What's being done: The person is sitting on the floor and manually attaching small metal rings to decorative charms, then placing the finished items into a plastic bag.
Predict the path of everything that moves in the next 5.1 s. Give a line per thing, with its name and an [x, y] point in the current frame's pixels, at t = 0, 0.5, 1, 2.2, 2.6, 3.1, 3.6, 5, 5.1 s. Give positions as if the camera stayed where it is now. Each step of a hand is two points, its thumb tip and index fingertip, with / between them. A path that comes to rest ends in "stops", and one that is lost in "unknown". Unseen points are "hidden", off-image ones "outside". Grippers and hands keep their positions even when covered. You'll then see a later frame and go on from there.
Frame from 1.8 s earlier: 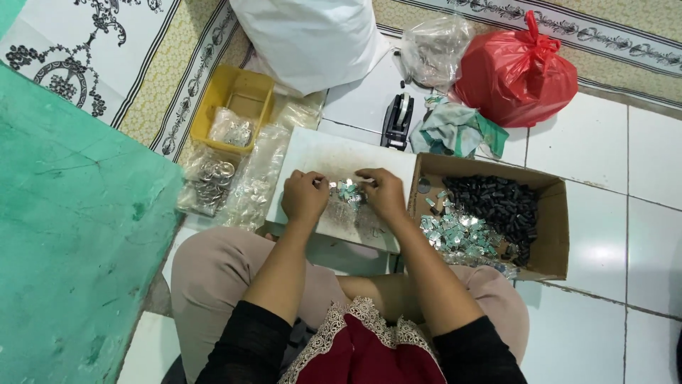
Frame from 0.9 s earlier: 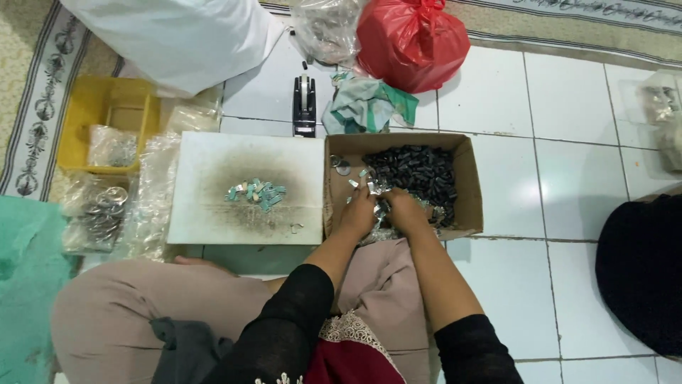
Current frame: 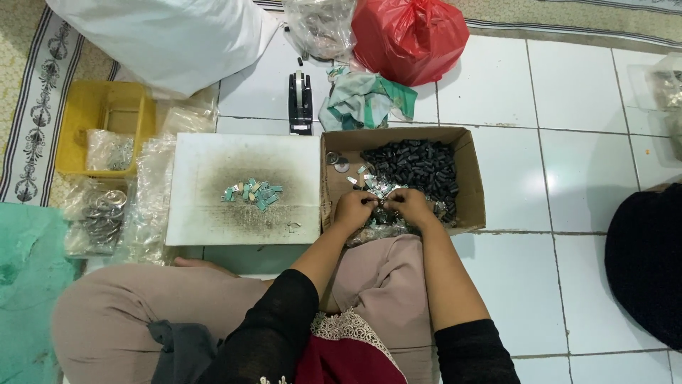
handful of small silver and teal metal pieces: [380, 202] [383, 198] [389, 195] [244, 192] [240, 191] [250, 193] hidden hidden hidden
left hand: [372, 200]/[377, 197] [379, 199]/[377, 194] [387, 193]/[386, 188] [235, 191]/[233, 177] [224, 185]/[228, 174] [215, 179]/[217, 167] [350, 194]/[356, 181] [362, 196]/[365, 196] [364, 193]/[366, 191]
right hand: [386, 205]/[387, 202] [390, 200]/[391, 197] [393, 193]/[394, 194] [247, 188]/[250, 188] [247, 189]/[253, 183] [277, 189]/[270, 178] [397, 196]/[392, 187] [385, 211]/[384, 206] [386, 208]/[384, 202]

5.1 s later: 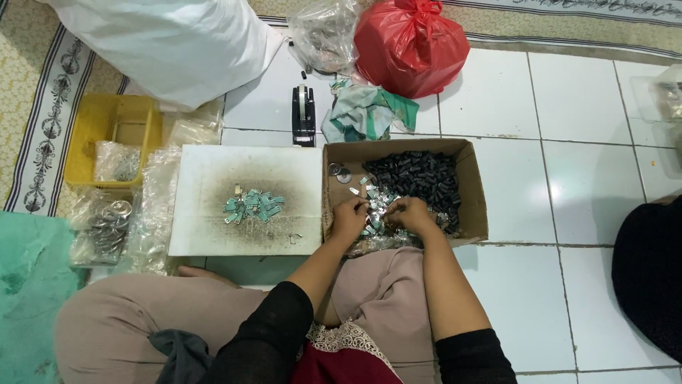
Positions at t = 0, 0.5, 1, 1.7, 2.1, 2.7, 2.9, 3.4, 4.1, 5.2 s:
handful of small silver and teal metal pieces: [376, 213] [380, 209] [371, 199] [249, 203] [246, 206] hidden hidden hidden hidden hidden
handful of small silver and teal metal pieces: hidden hidden hidden hidden hidden hidden hidden [375, 219] [381, 216] [385, 208]
left hand: [366, 204]/[368, 203] [376, 206]/[375, 198] [367, 198]/[366, 191] [235, 199]/[238, 187] [221, 195]/[219, 178] [359, 218]/[365, 213] [361, 222]/[360, 219] [356, 217]/[353, 215] [370, 232]/[374, 214] [378, 209]/[378, 202]
right hand: [388, 219]/[386, 213] [384, 213]/[388, 207] [376, 201]/[378, 198] [255, 205]/[257, 193] [260, 208]/[250, 192] [380, 213]/[373, 206] [385, 220]/[377, 214] [389, 223]/[395, 202] [388, 229]/[391, 211] [391, 211]/[391, 205]

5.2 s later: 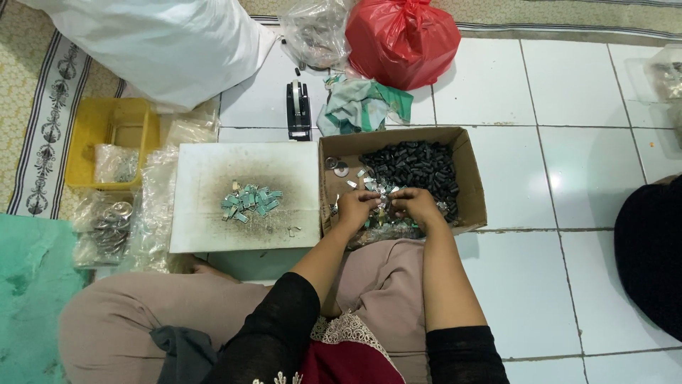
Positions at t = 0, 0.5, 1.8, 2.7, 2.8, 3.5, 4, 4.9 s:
handful of small silver and teal metal pieces: [385, 199] [385, 200] [245, 201] hidden hidden hidden hidden hidden
handful of small silver and teal metal pieces: hidden hidden hidden [395, 213] [395, 212] [391, 211] [389, 202] [320, 201]
left hand: [377, 200]/[377, 193] [379, 199]/[378, 192] [225, 194]/[227, 184] [383, 214]/[393, 208] [384, 219]/[392, 208] [385, 215]/[388, 211] [394, 208]/[387, 197] [315, 200]/[315, 189]
right hand: [390, 202]/[391, 196] [388, 195]/[389, 194] [270, 202]/[261, 192] [406, 217]/[397, 203] [405, 219]/[396, 204] [395, 212]/[395, 209] [395, 206]/[397, 199] [324, 203]/[327, 191]

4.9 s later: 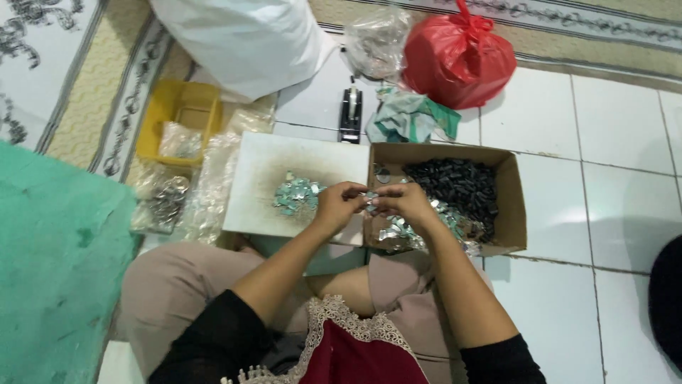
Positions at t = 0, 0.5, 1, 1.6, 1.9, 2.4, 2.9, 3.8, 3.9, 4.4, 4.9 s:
handful of small silver and teal metal pieces: [370, 201] [297, 196] hidden hidden hidden hidden hidden hidden hidden hidden hidden
handful of small silver and teal metal pieces: hidden hidden hidden hidden [427, 223] [425, 225] [429, 218] [434, 210] [433, 208] [355, 195] [294, 190]
left hand: [366, 199]/[367, 188] [291, 199]/[292, 190] [305, 191]/[311, 176] [416, 229]/[424, 215] [414, 234]/[419, 222] [417, 230]/[422, 224] [421, 215]/[420, 211] [431, 211]/[428, 208] [430, 210]/[428, 206] [351, 198]/[349, 190] [283, 191]/[285, 183]
right hand: [374, 203]/[376, 193] [305, 198]/[302, 189] [372, 192]/[361, 182] [441, 229]/[434, 221] [431, 235]/[430, 221] [431, 233]/[430, 228] [437, 220]/[437, 214] [439, 214]/[442, 209] [440, 212]/[441, 206] [360, 196]/[359, 188] [303, 190]/[298, 182]

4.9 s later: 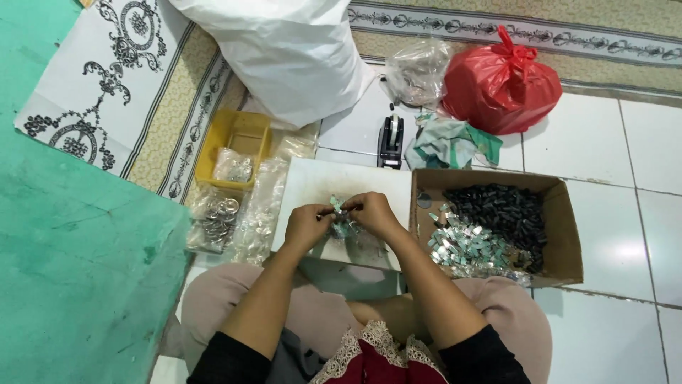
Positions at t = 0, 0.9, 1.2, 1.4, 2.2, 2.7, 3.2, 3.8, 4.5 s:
handful of small silver and teal metal pieces: hidden hidden [465, 237] [463, 237] [468, 241] [470, 234] [453, 220] [346, 218] [335, 211]
left hand: [330, 215]/[332, 208] [461, 244]/[470, 240] [454, 242]/[457, 238] [453, 244]/[458, 242] [465, 236]/[461, 235] [465, 230]/[462, 227] [453, 221]/[449, 217] [342, 212]/[340, 208] [318, 198]/[320, 197]
right hand: [349, 214]/[344, 206] [475, 246]/[470, 238] [469, 245]/[467, 237] [472, 244]/[468, 243] [473, 235]/[476, 230] [476, 230]/[479, 226] [454, 221]/[457, 216] [344, 210]/[347, 202] [345, 202]/[345, 194]

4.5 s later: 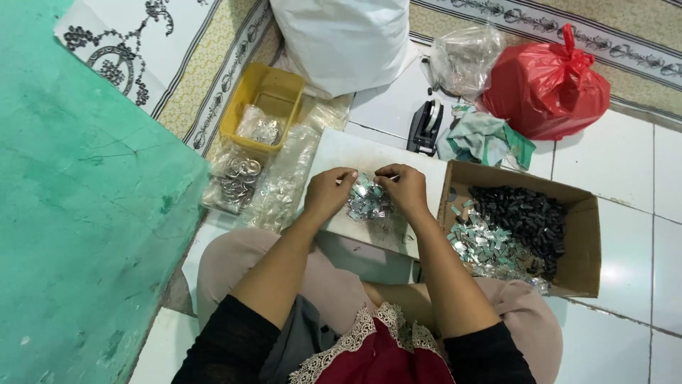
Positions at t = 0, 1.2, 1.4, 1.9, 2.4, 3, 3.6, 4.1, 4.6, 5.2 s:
small clear plastic bag: hidden hidden [292, 160] [292, 164] [285, 165] [310, 152] [351, 154] [342, 130] [343, 154] [345, 135]
left hand: [354, 173]/[354, 171] [281, 187]/[282, 180] [283, 183]/[278, 170] [274, 184]/[277, 166] [270, 157]/[268, 147] [328, 158]/[320, 149] [372, 164]/[350, 151] [358, 173]/[359, 161] [331, 154]/[336, 149] [332, 151]/[320, 148]
right hand: [377, 181]/[378, 173] [290, 186]/[289, 190] [287, 183]/[288, 183] [310, 168]/[311, 152] [303, 166]/[295, 155] [348, 148]/[367, 124] [372, 161]/[373, 158] [360, 171]/[366, 168] [344, 176]/[352, 146] [346, 153]/[353, 134]

